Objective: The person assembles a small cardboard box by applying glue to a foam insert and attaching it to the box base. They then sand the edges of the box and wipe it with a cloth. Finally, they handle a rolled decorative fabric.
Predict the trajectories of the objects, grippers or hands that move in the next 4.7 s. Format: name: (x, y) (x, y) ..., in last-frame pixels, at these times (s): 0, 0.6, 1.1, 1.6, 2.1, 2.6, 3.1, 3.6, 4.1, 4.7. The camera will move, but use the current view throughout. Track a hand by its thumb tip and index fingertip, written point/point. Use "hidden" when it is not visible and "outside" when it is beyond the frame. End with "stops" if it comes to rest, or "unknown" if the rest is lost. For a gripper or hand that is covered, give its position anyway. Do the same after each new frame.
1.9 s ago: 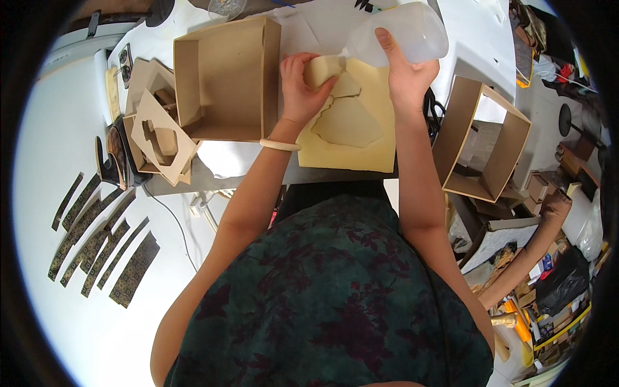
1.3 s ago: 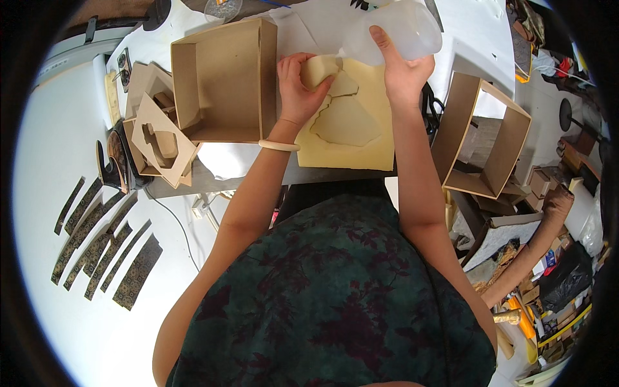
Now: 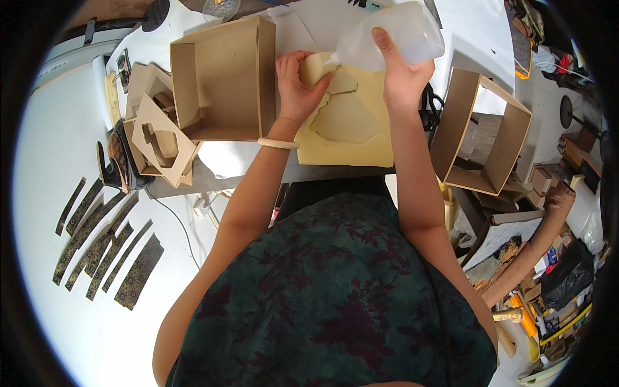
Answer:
translucent plastic glue bottle: (392, 37) (396, 41) (391, 39) (393, 41) (392, 45) (395, 40) (391, 41) (358, 8) (304, 22) (304, 22)
left hand: (330, 75)/(312, 57) (330, 76)/(313, 58) (330, 77)/(314, 58) (330, 76)/(313, 58) (330, 76)/(312, 58) (330, 76)/(312, 58) (330, 75)/(314, 56) (335, 75)/(320, 55) (329, 81)/(324, 49) (329, 83)/(327, 55)
right hand: (374, 32)/(394, 22) (380, 34)/(400, 28) (375, 31)/(395, 25) (382, 32)/(401, 24) (379, 36)/(400, 28) (382, 30)/(401, 25) (377, 34)/(400, 26) (379, 2)/outside (365, 64)/(377, 38) (360, 82)/(359, 53)

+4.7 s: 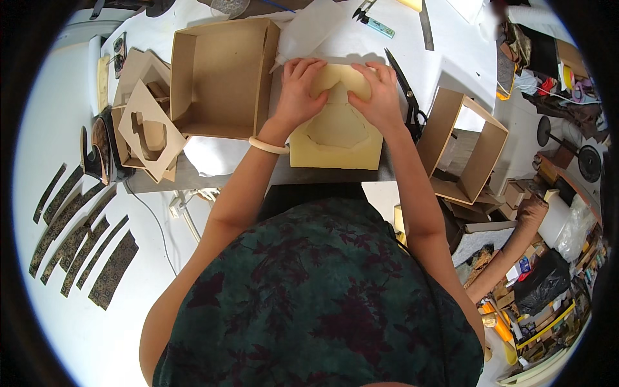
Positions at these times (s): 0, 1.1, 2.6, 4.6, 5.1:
left hand: (323, 91)/(325, 65) (315, 93)/(315, 74) (328, 98)/(322, 66) (306, 131)/(306, 118) (348, 147)/(349, 139)
right hand: (352, 93)/(355, 66) (372, 70)/(378, 60) (353, 99)/(376, 63) (475, 167)/(492, 170) (487, 169)/(489, 169)

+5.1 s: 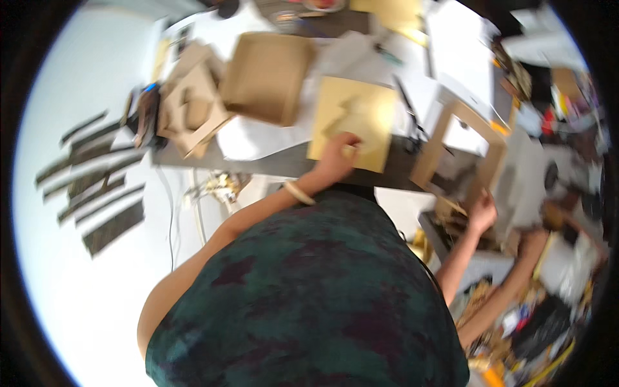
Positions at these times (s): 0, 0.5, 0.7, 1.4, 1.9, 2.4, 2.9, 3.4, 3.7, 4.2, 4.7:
bottomless cardboard box frame: (458, 158) (418, 140) (342, 126) (376, 201) (409, 244) (393, 185) (392, 173) stops
dark gray sanding block: (440, 159) (440, 159) (440, 159) (471, 204) (439, 207) (420, 209) (418, 187) (421, 167) (408, 192) (419, 175) (418, 173)
left hand: (355, 148)/(357, 142) (374, 181)/(364, 131) (290, 163)/(288, 131) (325, 237)/(331, 197) (377, 255)/(381, 231) (377, 193)/(373, 182) (375, 182)/(375, 169) (399, 196)/(408, 181) stops
right hand: (482, 188)/(485, 190) (453, 185)/(453, 179) (440, 165)/(433, 158) (460, 201)/(477, 208) (428, 243)/(433, 242) (415, 209)/(424, 209) (415, 188)/(421, 186) (417, 168)/(424, 164) (404, 193)/(412, 189) (412, 176)/(420, 171) (412, 173)/(420, 169)

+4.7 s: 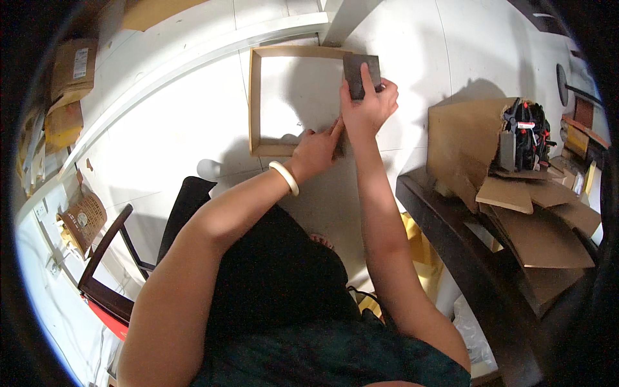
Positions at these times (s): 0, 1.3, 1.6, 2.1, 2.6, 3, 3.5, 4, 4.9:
dark gray sanding block: (362, 75) (359, 153) (350, 155) (374, 153) (353, 157) (349, 166) (352, 161) (354, 155) (259, 154)
left hand: (331, 153)/(340, 112) (318, 156)/(315, 154) (319, 156)/(313, 155) (321, 156)/(314, 152) (319, 156)/(315, 153) (318, 156)/(314, 154) (317, 153)/(316, 152) (318, 156)/(316, 153) (263, 113)/(258, 98)
right hand: (344, 84)/(362, 64) (340, 164)/(356, 145) (339, 166)/(352, 145) (351, 163)/(370, 145) (345, 172)/(361, 153) (336, 168)/(352, 151) (336, 167)/(353, 148) (337, 166)/(355, 149) (273, 169)/(252, 156)

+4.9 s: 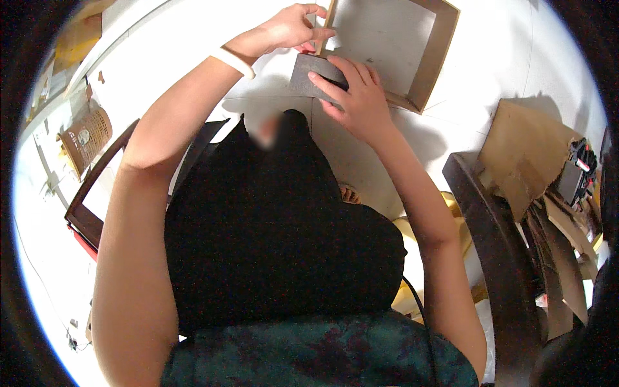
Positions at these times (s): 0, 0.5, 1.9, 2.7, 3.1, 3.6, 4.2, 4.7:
dark gray sanding block: (318, 77) (336, 88) (350, 86) (342, 23) (333, 11) outside outside outside
left hand: (331, 34)/(326, 18) (336, 36)/(351, 7) (334, 33)/outside (326, 88)/(313, 45) (329, 85)/(317, 41) (330, 89)/(321, 40) (328, 86)/(318, 41) (331, 89)/(318, 43)
right hand: (328, 101)/(310, 77) (342, 110)/(326, 84) (354, 105)/(343, 78) (331, 43)/(339, 11) (319, 21)/outside (327, 2)/outside (322, 9)/outside (316, 10)/outside

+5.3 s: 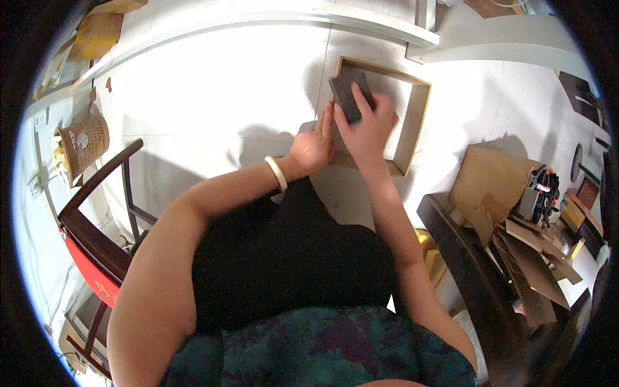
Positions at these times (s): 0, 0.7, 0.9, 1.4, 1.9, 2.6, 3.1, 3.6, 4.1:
bottomless cardboard box frame: (377, 114) (366, 112) stops
dark gray sanding block: (352, 95) (415, 159) (400, 170) (401, 167) (399, 174) (435, 86) (430, 99) (418, 134) (404, 167)
left hand: (328, 143)/(322, 103) (370, 177)/(388, 144) (379, 174)/(396, 133) (376, 170)/(397, 131) (377, 170)/(398, 132) (383, 168)/(403, 133) (382, 172)/(401, 136) (384, 168)/(404, 131) (383, 169)/(402, 131)
right hand: (340, 109)/(358, 85) (406, 164)/(424, 155) (394, 176)/(410, 164) (392, 171)/(410, 158) (388, 177)/(408, 165) (424, 97)/(441, 86) (418, 104)/(433, 90) (410, 141)/(425, 125) (397, 176)/(412, 161)

